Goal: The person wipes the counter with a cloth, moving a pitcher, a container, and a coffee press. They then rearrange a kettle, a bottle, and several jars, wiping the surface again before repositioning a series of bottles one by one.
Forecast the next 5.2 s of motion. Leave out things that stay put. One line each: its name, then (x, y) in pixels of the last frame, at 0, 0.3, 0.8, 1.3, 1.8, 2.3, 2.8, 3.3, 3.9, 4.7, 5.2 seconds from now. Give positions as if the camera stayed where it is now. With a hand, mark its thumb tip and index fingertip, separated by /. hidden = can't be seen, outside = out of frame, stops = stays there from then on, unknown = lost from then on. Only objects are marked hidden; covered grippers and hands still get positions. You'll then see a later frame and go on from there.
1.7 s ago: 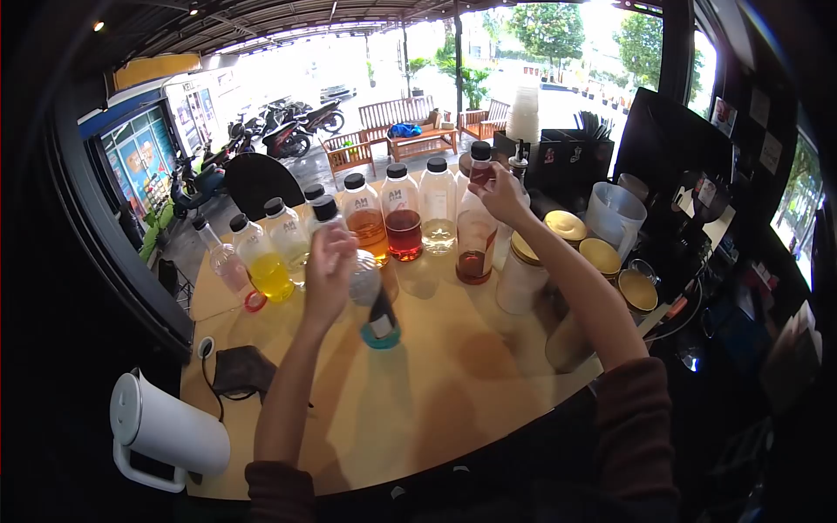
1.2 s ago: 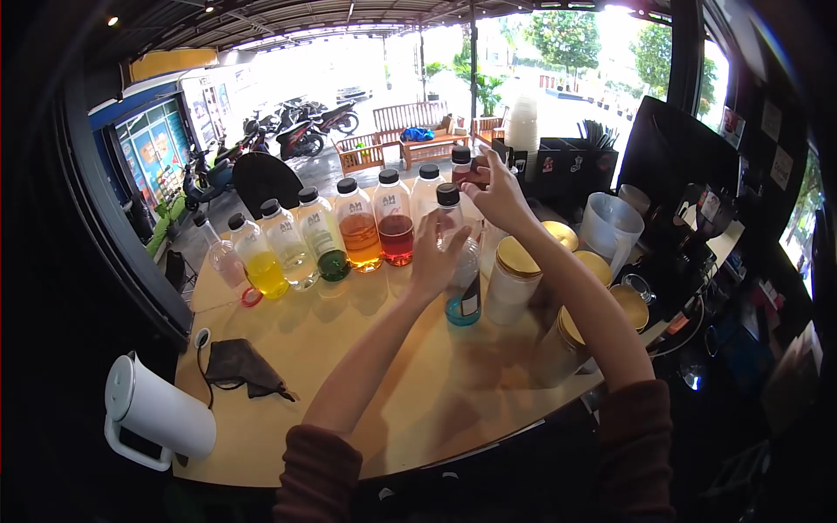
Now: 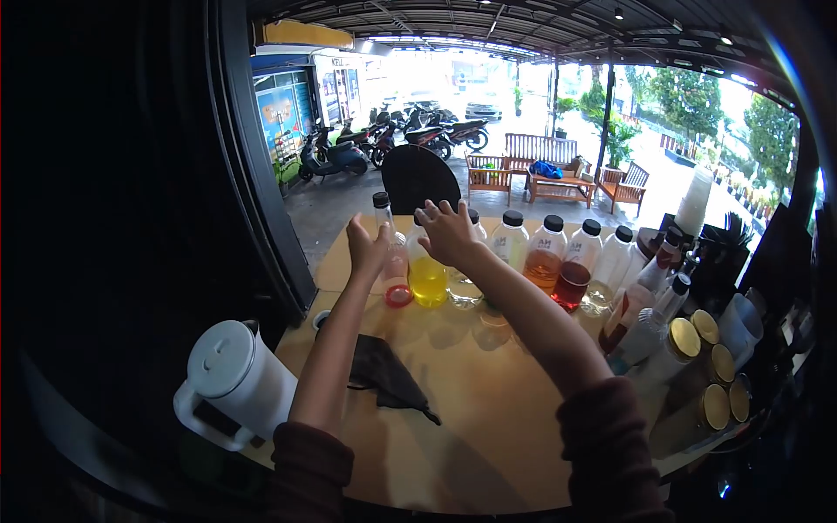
glass bottle of pink syrup: (394, 259) (393, 264) (394, 285) (595, 373) (647, 378) stops
plastic bottle of yellow syrup: (426, 265) (427, 266) (456, 288) (634, 398) (664, 392) (660, 413) (666, 400) stops
dark cleaning cloth: (387, 375) (387, 375) (387, 375) (387, 375) (387, 375) (387, 375) (374, 377) (387, 383) (397, 387) (362, 309) (375, 304)
left hand: (379, 219)/(357, 208) (391, 215)/(377, 213) (398, 231)/(390, 230) (629, 324)/(615, 314) (692, 351)/(676, 332) (649, 384)/(632, 343) (361, 406)/(349, 389) (367, 389)/(353, 363) (342, 373)/(342, 348) (349, 353)/(323, 339) (349, 351)/(321, 334)
right hand: (421, 238)/(419, 205) (404, 232)/(414, 206) (447, 253)/(454, 226) (663, 376)/(671, 349) (701, 380)/(707, 357) (667, 406)/(684, 372) (402, 408)/(407, 384) (391, 359)/(389, 353) (400, 402)/(392, 379) (326, 302)/(325, 291) (350, 292)/(350, 278)

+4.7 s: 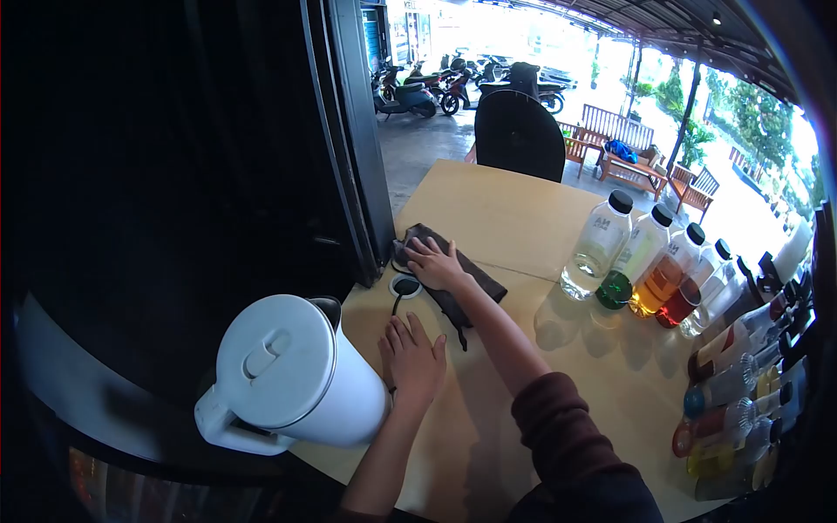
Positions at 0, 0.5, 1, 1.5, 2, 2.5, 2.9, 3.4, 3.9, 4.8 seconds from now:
dark cleaning cloth: (452, 276) (467, 272) (499, 286) (526, 320) (450, 277) (477, 374) (443, 352) (440, 366) (400, 336) (430, 383)
left hand: (439, 335)/(406, 313) (439, 334)/(405, 307) (439, 334)/(405, 307) (438, 332)/(404, 306) (439, 331)/(402, 306) (348, 476)/(310, 463) (211, 418)/(223, 402) (192, 407)/(213, 392) (192, 411)/(194, 387) (192, 409)/(221, 394)
right hand: (410, 261)/(408, 246) (442, 253)/(441, 235) (471, 275)/(479, 250) (500, 304)/(517, 277) (421, 263)/(425, 241) (449, 370)/(448, 336) (410, 347)/(401, 320) (418, 378)/(399, 363) (360, 342)/(345, 324) (430, 401)/(411, 390)

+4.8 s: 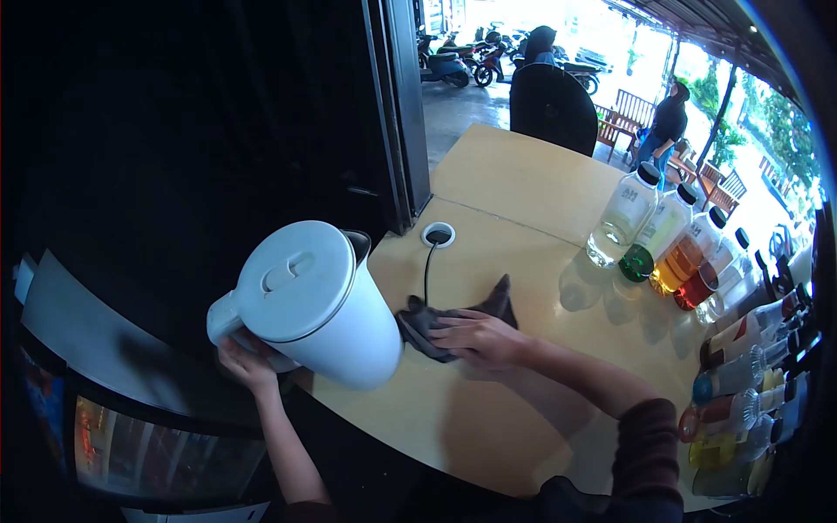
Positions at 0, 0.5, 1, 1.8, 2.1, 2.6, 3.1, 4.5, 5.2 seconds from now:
dark cleaning cloth: (456, 328) (455, 279) (484, 361) (460, 298) (539, 323) (479, 231) (559, 276) (445, 399) (345, 399)
white electric kettle: (320, 306) (320, 305) (324, 307) (322, 304) (328, 297) (364, 252) (371, 246) (375, 260) (375, 260)
left hand: (215, 339)/(246, 327) (220, 337)/(247, 327) (221, 332)/(246, 323) (220, 333)/(242, 321) (225, 323)/(250, 314) (264, 260)/(286, 258) (270, 250)/(294, 254) (268, 407)/(257, 391) (280, 425)/(273, 410)
right hand: (454, 348)/(436, 335) (431, 291)/(418, 271) (499, 382)/(474, 373) (442, 314)/(435, 284) (525, 329)/(524, 296) (455, 220)/(458, 202) (544, 259)/(563, 241) (415, 402)/(419, 366) (328, 409)/(313, 379)

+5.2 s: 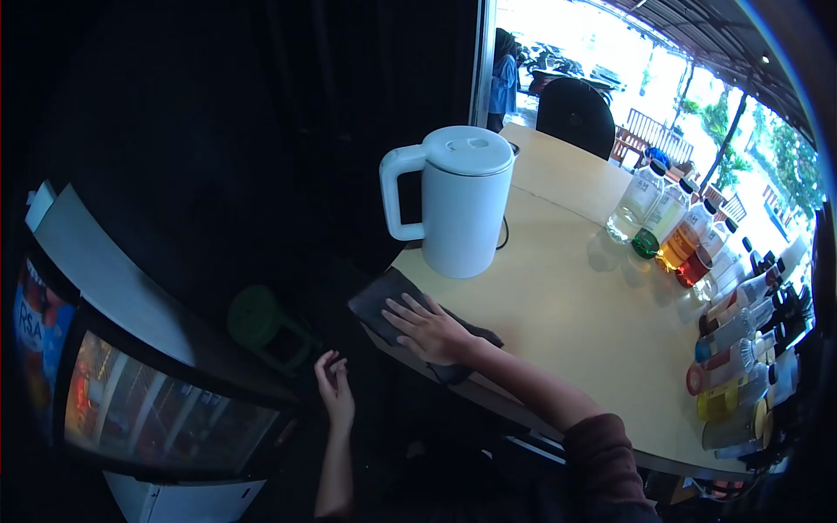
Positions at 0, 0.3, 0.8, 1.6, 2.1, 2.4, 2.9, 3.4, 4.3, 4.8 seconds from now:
dark cleaning cloth: (418, 327) (548, 327) (561, 322) (515, 322) (453, 299) (422, 306) (538, 326) (423, 310) (559, 356) (549, 239)
left hand: (338, 361)/(330, 347) (374, 371)/(364, 355) (366, 265)/(352, 245) (418, 153)/(419, 164) (427, 140)/(426, 154) (424, 149)/(424, 159) (397, 174)/(405, 178) (344, 228)/(339, 210) (512, 283)/(507, 269) (515, 274)/(509, 250)
right hand: (401, 337)/(388, 308) (535, 331)/(530, 299) (543, 323)/(547, 293) (493, 324)/(501, 294) (427, 274)/(441, 248) (383, 304)/(379, 279) (526, 332)/(530, 300) (391, 306)/(391, 278) (547, 375)/(541, 345) (540, 222)/(554, 210)

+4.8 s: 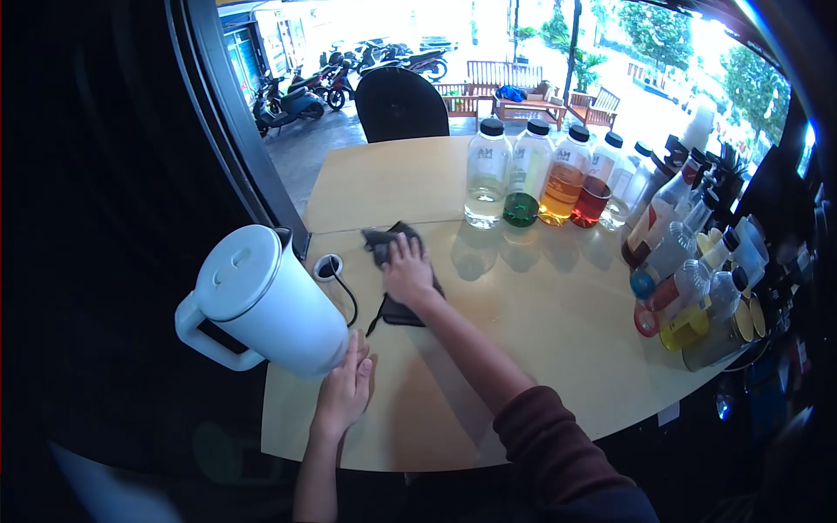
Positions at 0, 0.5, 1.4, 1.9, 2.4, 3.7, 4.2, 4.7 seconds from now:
dark cleaning cloth: (404, 272) (578, 310) (521, 291) (490, 317) (323, 426) (519, 370) (606, 396) (503, 354)
left hand: (367, 357)/(353, 329) (374, 363)/(363, 334) (364, 352)/(358, 331) (277, 424)/(277, 400) (247, 488)/(243, 470) (364, 506)/(358, 492) (436, 455)/(437, 441) (512, 424)/(503, 400)
right hand: (385, 262)/(396, 237) (557, 300)/(574, 281) (508, 272)/(518, 251) (465, 310)/(463, 283) (300, 440)/(279, 419) (491, 376)/(495, 342) (591, 404)/(601, 375) (484, 349)/(476, 321)

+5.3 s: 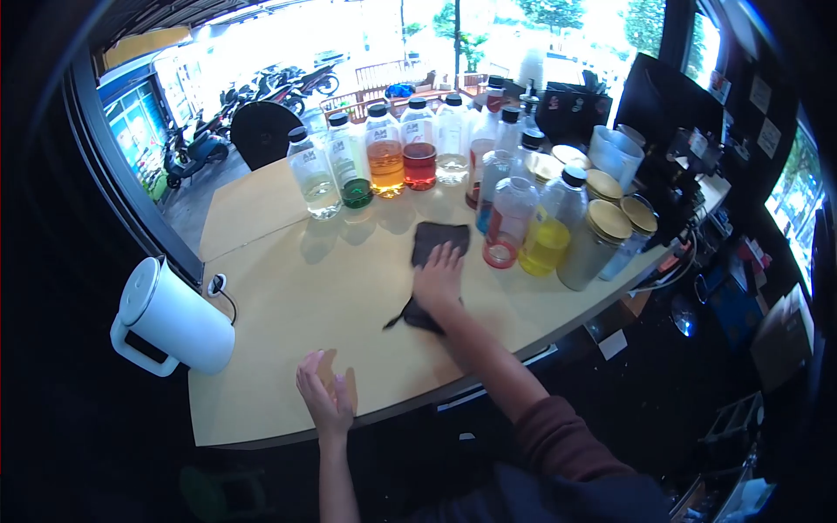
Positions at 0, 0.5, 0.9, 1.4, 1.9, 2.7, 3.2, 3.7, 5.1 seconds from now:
glass bottle of pink syrup: (511, 211) (511, 211) (511, 211) (511, 211) (511, 211) (452, 206) (233, 232) (183, 234) (182, 231)
dark cleaning cloth: (437, 272) (548, 305) (598, 359) (552, 363) (493, 318) (485, 317) stops
left hand: (340, 371)/(321, 351) (397, 367)/(392, 348) (522, 351)/(521, 331) (554, 337)/(553, 316) (469, 348)/(462, 300) (469, 252)/(431, 221) (247, 297)/(229, 287) (275, 339)/(261, 319) (453, 220)/(441, 207)
right hand: (419, 264)/(440, 243) (554, 326)/(558, 301) (627, 330)/(615, 324) (591, 371)/(589, 345) (520, 339)/(517, 327) (487, 288)/(500, 231) (255, 285)/(260, 243) (200, 267)/(205, 242) (466, 239)/(468, 241)

